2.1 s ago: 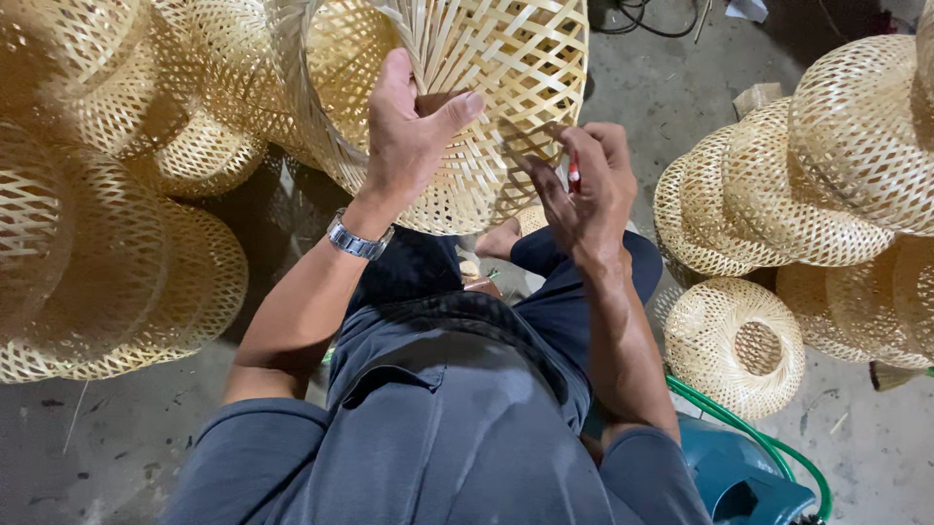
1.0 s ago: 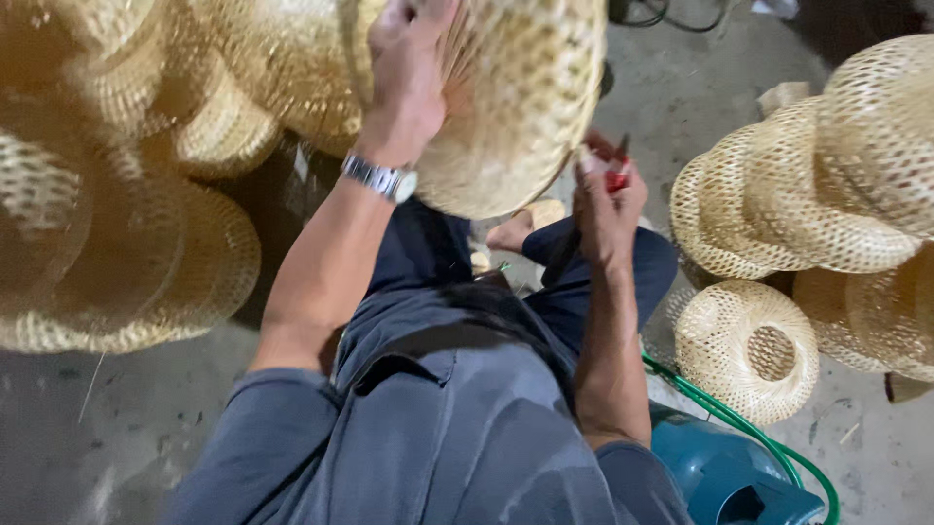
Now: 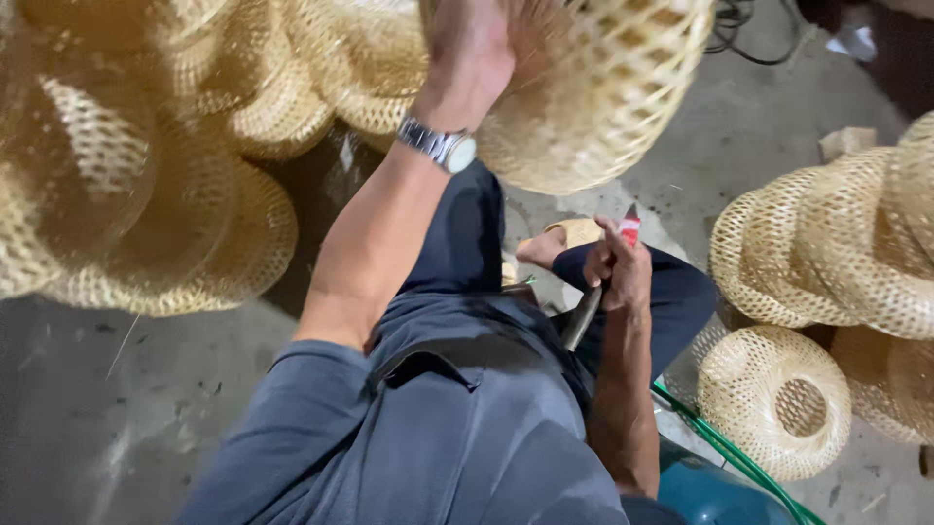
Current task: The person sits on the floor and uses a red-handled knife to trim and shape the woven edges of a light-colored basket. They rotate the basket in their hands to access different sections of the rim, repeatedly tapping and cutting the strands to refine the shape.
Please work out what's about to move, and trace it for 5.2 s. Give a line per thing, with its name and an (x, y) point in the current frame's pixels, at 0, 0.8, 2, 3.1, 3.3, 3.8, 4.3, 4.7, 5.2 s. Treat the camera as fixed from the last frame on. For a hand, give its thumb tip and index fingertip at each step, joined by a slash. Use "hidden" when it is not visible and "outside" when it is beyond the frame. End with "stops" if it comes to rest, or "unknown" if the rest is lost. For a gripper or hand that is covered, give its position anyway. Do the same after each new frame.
woven bamboo basket: (569, 58) (566, 65) (557, 82) (548, 81) (549, 81) (538, 76) (540, 76) (544, 90) (572, 76)
red-handled knife: (616, 255) (686, 180) (632, 212) (653, 185) (653, 174) (645, 224) (638, 267) (644, 263) (663, 196)
left hand: outside (510, 23)/outside outside outside outside/(499, 3) outside/(486, 11) outside/(486, 11) outside outside
right hand: (610, 224)/(597, 220) (630, 167)/(689, 112) (635, 177)/(661, 103) (619, 177)/(702, 104) (624, 175)/(694, 101) (629, 174)/(651, 128) (631, 176)/(672, 118) (674, 154)/(701, 113) (649, 181)/(697, 129)

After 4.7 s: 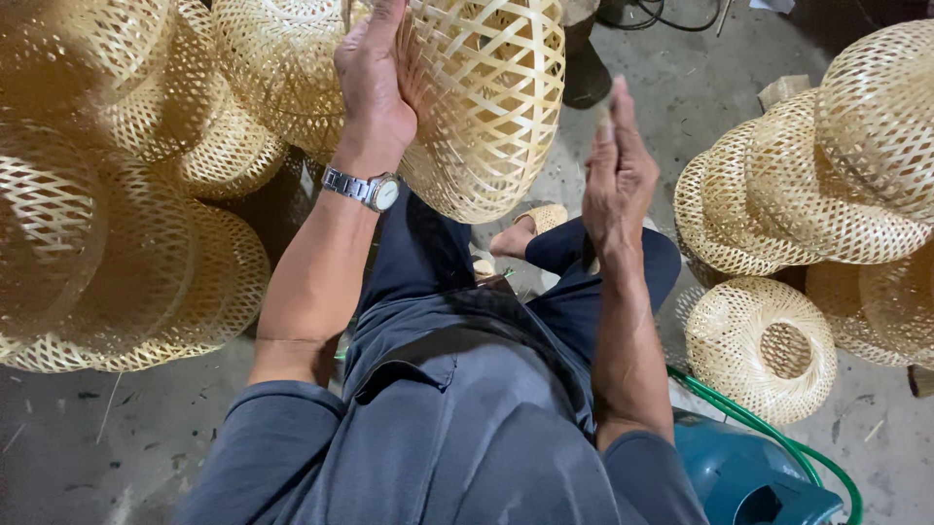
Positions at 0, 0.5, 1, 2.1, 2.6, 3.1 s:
woven bamboo basket: (467, 85) (487, 66) (482, 63) (483, 44) (480, 52) (475, 43)
red-handled knife: (593, 233) (593, 166) hidden (632, 118) (614, 122) (577, 161)
left hand: (386, 0)/outside outside outside (461, 27)/outside (468, 34)/(455, 12) (455, 4)/(441, 13)
right hand: (600, 126)/(617, 83) (579, 154)/(612, 97) (560, 154)/(574, 100) (569, 104)/(617, 58) (559, 123)/(595, 68) (535, 163)/(570, 126)

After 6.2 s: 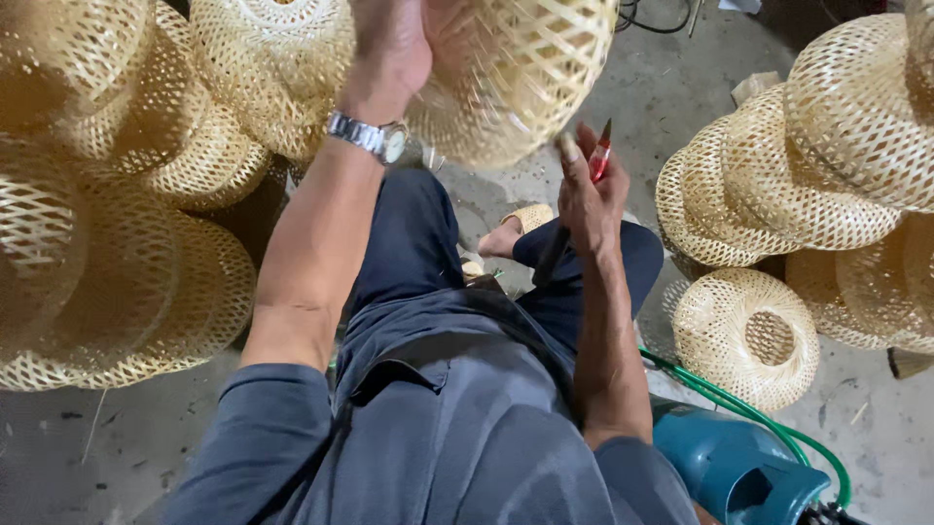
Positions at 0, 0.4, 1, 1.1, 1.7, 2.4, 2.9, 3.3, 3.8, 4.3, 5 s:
woven bamboo basket: hidden (442, 45) (402, 42) (402, 41) (411, 48) (417, 60) (417, 51) (432, 56) (435, 56) (466, 56) (466, 53)
red-handled knife: (593, 175) (566, 248) (577, 194) (579, 184) (594, 109) (654, 173) (624, 192) (604, 204) (611, 153) (602, 138) (626, 124)
right hand: (569, 143)/(581, 127) (561, 178)/(581, 141) (526, 129)/(562, 81) (530, 137)/(549, 91) (570, 117)/(623, 46) (568, 112)/(564, 62) (729, 91)/(756, 55) (609, 121)/(608, 93) (564, 140)/(600, 102) (532, 138)/(579, 105) (538, 123)/(604, 81)

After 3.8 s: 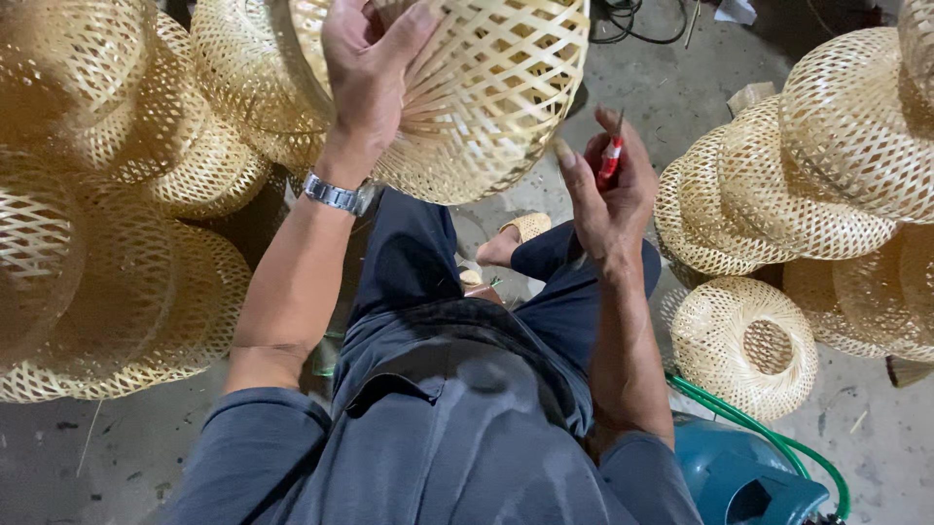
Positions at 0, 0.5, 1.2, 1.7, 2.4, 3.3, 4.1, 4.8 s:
woven bamboo basket: (438, 66) (468, 66) (468, 64) (449, 59) (455, 87) (431, 63) (436, 25) (433, 80)
red-handled knife: (609, 163) (600, 148) (623, 135) (598, 160) (569, 155) (551, 227) (550, 217) (605, 171)
left hand: (419, 13)/outside (422, 41)/outside (426, 49)/outside (427, 67)/outside (452, 73)/(451, 14) outside (436, 37)/outside (436, 21)/(446, 24)
right hand: (563, 150)/(599, 113) (531, 147)/(577, 115) (537, 132)/(602, 93) (529, 154)/(579, 129) (551, 133)/(559, 118) (543, 198)/(533, 190) (557, 178)/(538, 174) (573, 152)/(585, 124)

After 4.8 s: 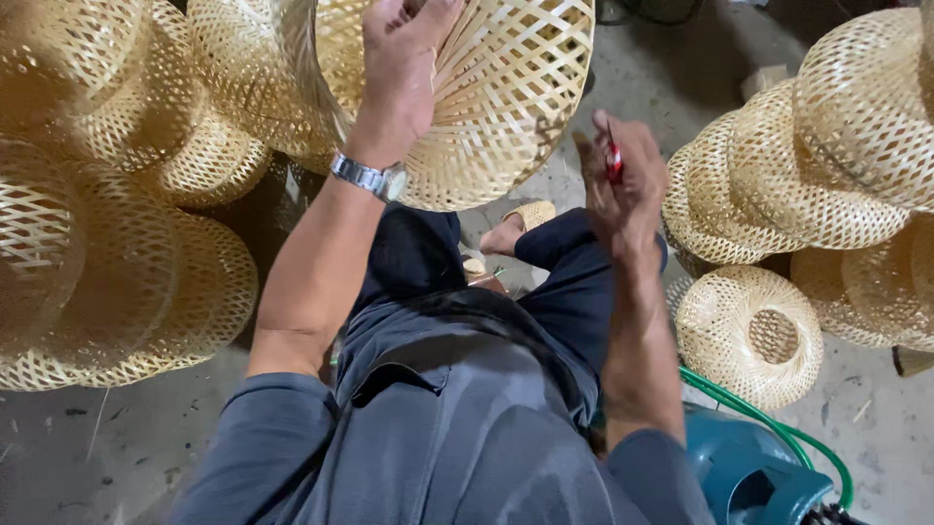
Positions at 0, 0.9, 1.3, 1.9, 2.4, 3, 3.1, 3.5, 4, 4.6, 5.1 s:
woven bamboo basket: (438, 70) (459, 69) (468, 69) (487, 65) (451, 1) (434, 48) (435, 45) (437, 34) (429, 43) (457, 60) (468, 56)
red-handled knife: (614, 163) (634, 157) (625, 147) (653, 168) (533, 289) (537, 284) (542, 285) (543, 289) (557, 239) (608, 127) (615, 127)
right hand: (581, 144)/(594, 115) (572, 147)/(590, 112) (552, 142)/(592, 108) (592, 152)/(618, 113) (534, 240)/(527, 247) (541, 243)/(532, 259) (542, 244)/(535, 260) (545, 246)/(534, 254) (549, 201)/(540, 213) (562, 117)/(580, 86) (576, 115)/(596, 81)

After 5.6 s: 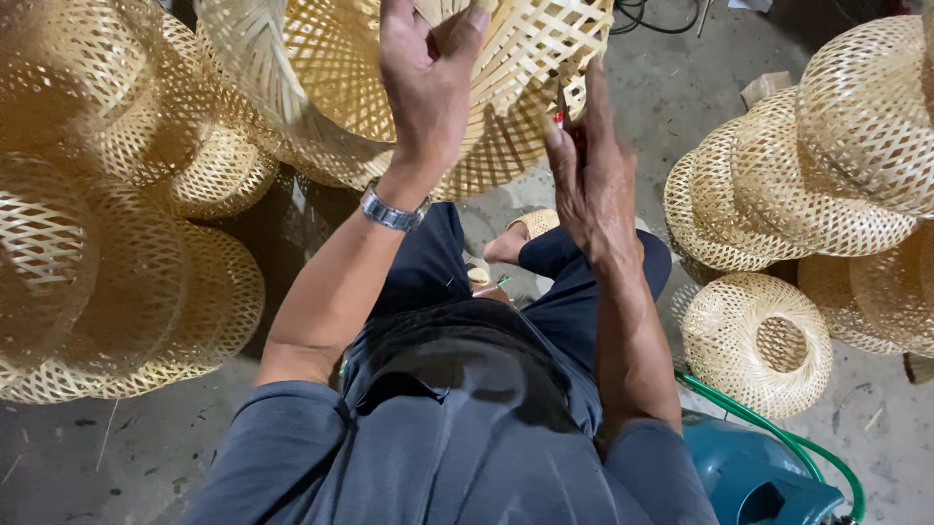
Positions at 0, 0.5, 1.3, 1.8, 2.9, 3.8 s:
woven bamboo basket: (409, 55) (401, 61) (424, 76) (412, 74) (440, 87) (457, 75)
red-handled knife: (562, 120) (564, 112) (671, 174) (589, 128) hidden (600, 222)
left hand: (478, 11)/outside (493, 42)/(467, 22) (456, 32)/(441, 13) (471, 21)/(464, 22) (485, 20)/(481, 32) outside
right hand: (552, 128)/(601, 64) (541, 113)/(590, 45) (699, 90)/(746, 45) (567, 140)/(620, 65) (618, 126)/(615, 71) (603, 148)/(604, 111)

